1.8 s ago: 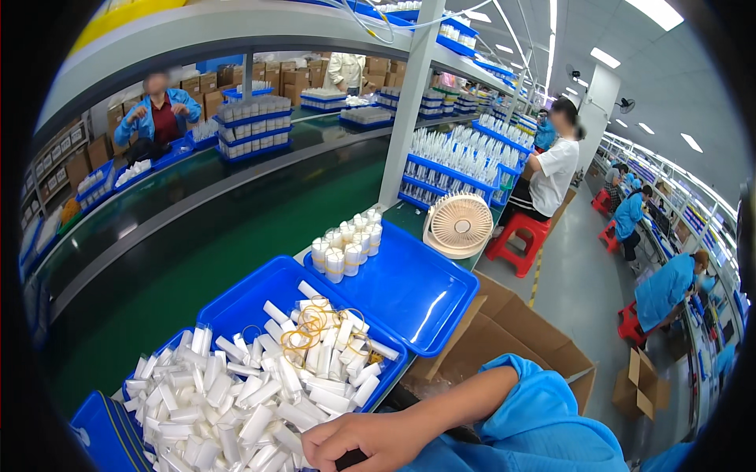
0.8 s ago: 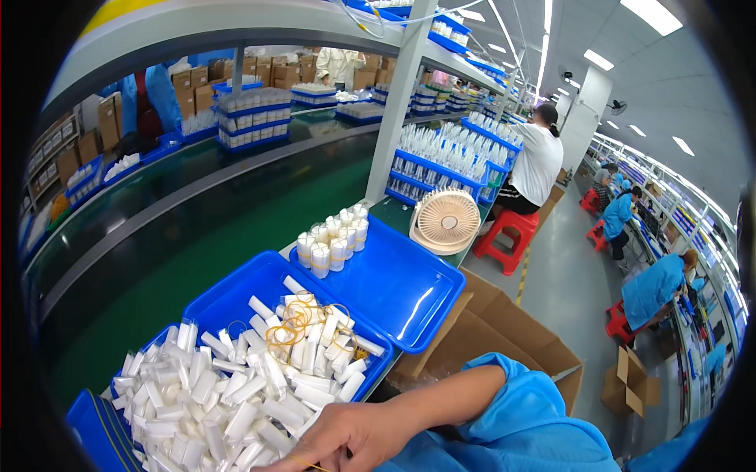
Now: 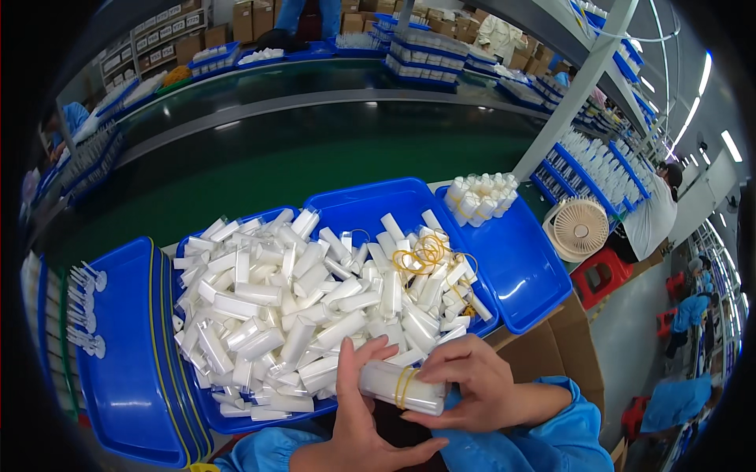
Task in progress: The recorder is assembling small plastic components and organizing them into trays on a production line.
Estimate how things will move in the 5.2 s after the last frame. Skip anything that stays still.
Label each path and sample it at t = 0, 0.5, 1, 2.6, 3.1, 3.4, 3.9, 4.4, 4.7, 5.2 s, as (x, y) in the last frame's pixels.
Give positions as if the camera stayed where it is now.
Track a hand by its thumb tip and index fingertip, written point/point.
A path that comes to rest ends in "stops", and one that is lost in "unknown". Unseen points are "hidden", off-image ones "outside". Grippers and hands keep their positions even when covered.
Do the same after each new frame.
banded bundle of white tubes: (402, 387) (399, 401) (529, 226) hidden hidden hidden hidden hidden hidden hidden
yellow rubber band: (403, 387) (405, 403) (526, 224) hidden hidden hidden hidden hidden hidden hidden
white pronged plastic holder: hidden hidden hidden hidden hidden hidden (388, 413) (381, 402) (385, 420) (371, 420)
white tube in clear sleeve: hidden hidden hidden (383, 225) (397, 237) (392, 324) (417, 322) (418, 334) (422, 374) (392, 396)
left hand: (438, 433)/(343, 342) (435, 426)/(320, 349) outside (82, 287)/(80, 269) (212, 436)/(190, 422) (333, 436)/(322, 426) (376, 418)/(378, 412) (373, 410)/(377, 405) (381, 419)/(379, 413) (374, 428)/(369, 419)
right hand: (411, 409)/(420, 376) (406, 420)/(419, 399) (530, 238)/(542, 213) (389, 236)/(390, 223) (393, 246)/(386, 221) (391, 320)/(366, 271) (424, 310)/(400, 270) (425, 329)/(406, 277) (423, 374)/(397, 327) (388, 260)/(380, 241)

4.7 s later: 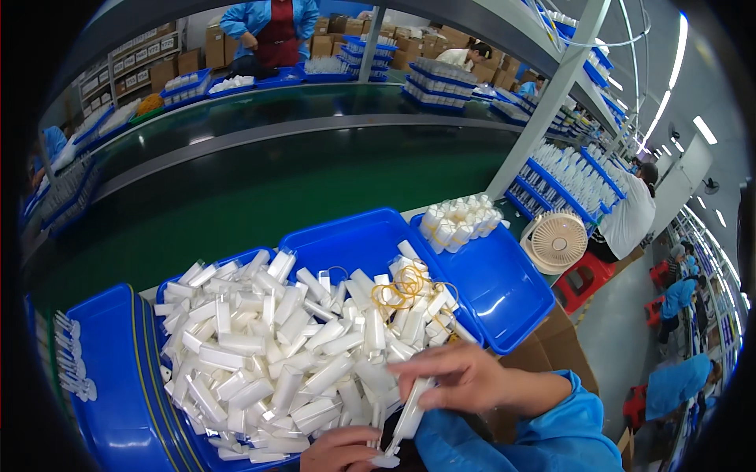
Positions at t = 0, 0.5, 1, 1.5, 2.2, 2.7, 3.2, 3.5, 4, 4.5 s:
white pronged plastic holder: (383, 454) (368, 456) (358, 445) (365, 423) (363, 424) (362, 425) (346, 441) (341, 446) (353, 423) (372, 439)
white tube in clear sleeve: (413, 409) (386, 432) (366, 414) (380, 398) hidden hidden (370, 417) (359, 417) (375, 399) (392, 421)
white tube in clear sleeve: hidden hidden (356, 253) (390, 338) (404, 384) (398, 418) hidden hidden hidden (363, 410)
white tube in clear sleeve: hidden hidden hidden hidden hidden hidden hidden (342, 266) (371, 344) (400, 375)
left hand: (379, 453)/(376, 449) (373, 463)/(366, 456) (358, 450)/(355, 447) (364, 430)/(370, 426) (360, 456)/(370, 458) (364, 456)/(356, 445) (361, 452)/(344, 447) (353, 457)/(331, 435) (361, 436)/(361, 435) (374, 453)/(379, 453)
right hand: (414, 409)/(384, 368) (368, 296)/(359, 278) (351, 260)/(346, 243) (388, 335)/(378, 324) (389, 397)/(394, 384) (390, 443)/(383, 424) (357, 289)/(356, 270) (343, 276)/(340, 261) (368, 342)/(343, 325) (397, 393)/(391, 372)

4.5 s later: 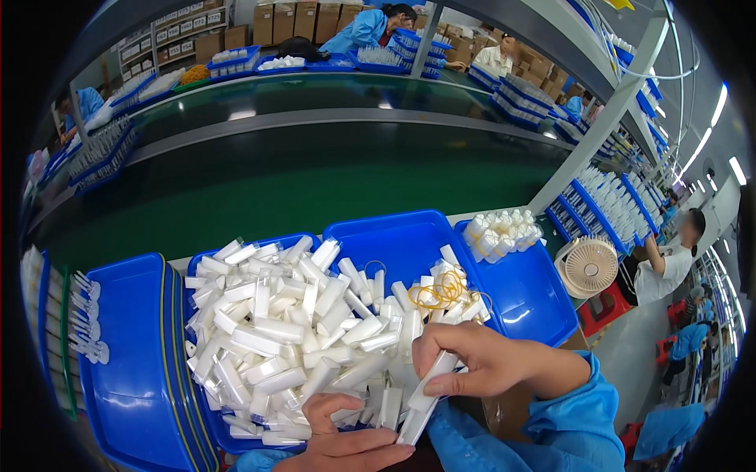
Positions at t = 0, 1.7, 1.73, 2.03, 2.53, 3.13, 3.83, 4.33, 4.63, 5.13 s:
white pronged plastic holder: (393, 437) (388, 436) (388, 436) (402, 447) (390, 456) hidden hidden hidden hidden hidden
white tube in clear sleeve: (416, 421) (410, 404) (411, 405) hidden hidden hidden hidden hidden hidden hidden
white tube in clear sleeve: (390, 408) (375, 399) (375, 399) (393, 410) hidden hidden hidden hidden hidden hidden
white tube in clear sleeve: (433, 380) hidden hidden (406, 408) hidden hidden hidden hidden hidden hidden
white tube in clear sleeve: hidden (412, 354) (412, 355) (435, 391) (396, 441) hidden hidden hidden hidden hidden
left hand: (393, 450)/(398, 451) (399, 443)/(396, 433) (400, 443)/(396, 433) (410, 455)/(408, 452) outside/(385, 386) outside/(399, 445) outside/(397, 471) (381, 460)/(276, 376) (383, 462)/(359, 423) (402, 455)/(388, 429)
right hand: (428, 396)/(425, 376) (411, 344)/(383, 327) (410, 350)/(389, 334) (438, 388)/(427, 378) outside/(422, 461) (413, 302)/(418, 296) (454, 405)/(445, 416) outside (427, 461)/(378, 439) (388, 465)/(391, 444)

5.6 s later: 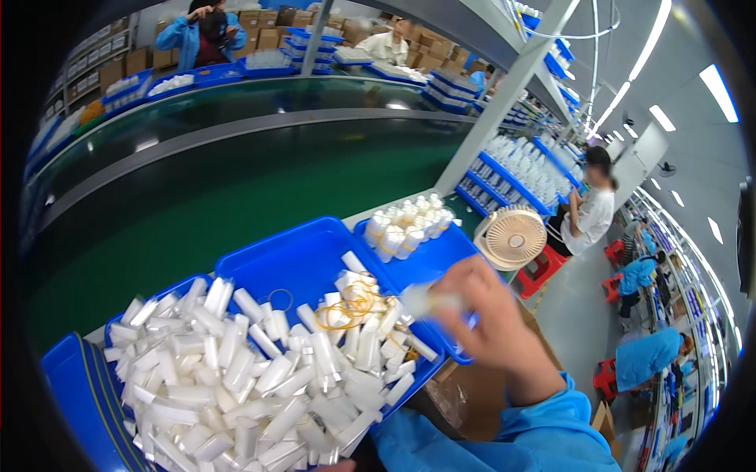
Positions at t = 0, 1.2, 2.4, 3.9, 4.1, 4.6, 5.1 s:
right hand: (442, 311)/(438, 294) (431, 237)/(443, 204) (283, 295)/(266, 280) (404, 262)/(382, 243) (426, 243)/(401, 228) (382, 211)/(362, 189) (191, 216)/(183, 213)

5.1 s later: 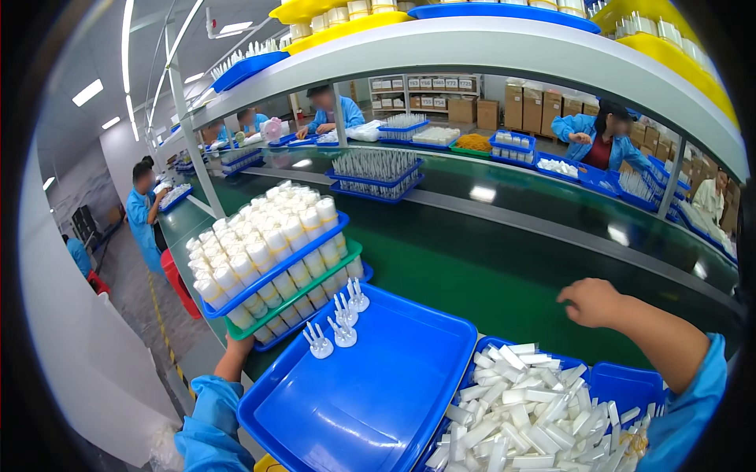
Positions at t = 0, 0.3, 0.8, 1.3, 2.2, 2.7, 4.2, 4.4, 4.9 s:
stack of three trays of tube bundles: (278, 262) (332, 245) (361, 241) (373, 239) (505, 243) (560, 256) (628, 282) (641, 287) (644, 287)
left hand: (252, 322)/(247, 309) (290, 304)/(286, 293) (297, 291)/(299, 286) (311, 315)/(304, 287) (311, 316)/(312, 303) (301, 318)/(302, 305) (582, 344)/(584, 336) (575, 348)/(571, 334) (567, 335)/(565, 331)
right hand: (573, 311)/(565, 302) (484, 289)/(481, 293) (438, 258)/(443, 270) (455, 267)/(456, 270) (564, 277)/(568, 289) (608, 300)/(607, 311) (659, 346)/(656, 347) (656, 347)/(653, 346) (660, 352)/(656, 354)

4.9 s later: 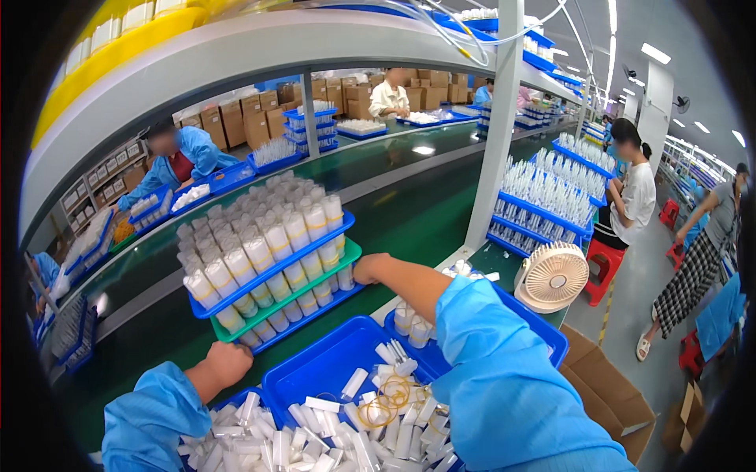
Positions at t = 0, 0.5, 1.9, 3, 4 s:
stack of three trays of tube bundles: (272, 262) (285, 256) (254, 318) stops
white tube in clear sleeve: hidden hidden (244, 465) outside outside
left hand: (241, 362)/(240, 359) (256, 350)/(250, 349) outside outside outside
right hand: (363, 280)/(366, 282) (371, 264)/(381, 264) outside (310, 461)/(295, 452) outside

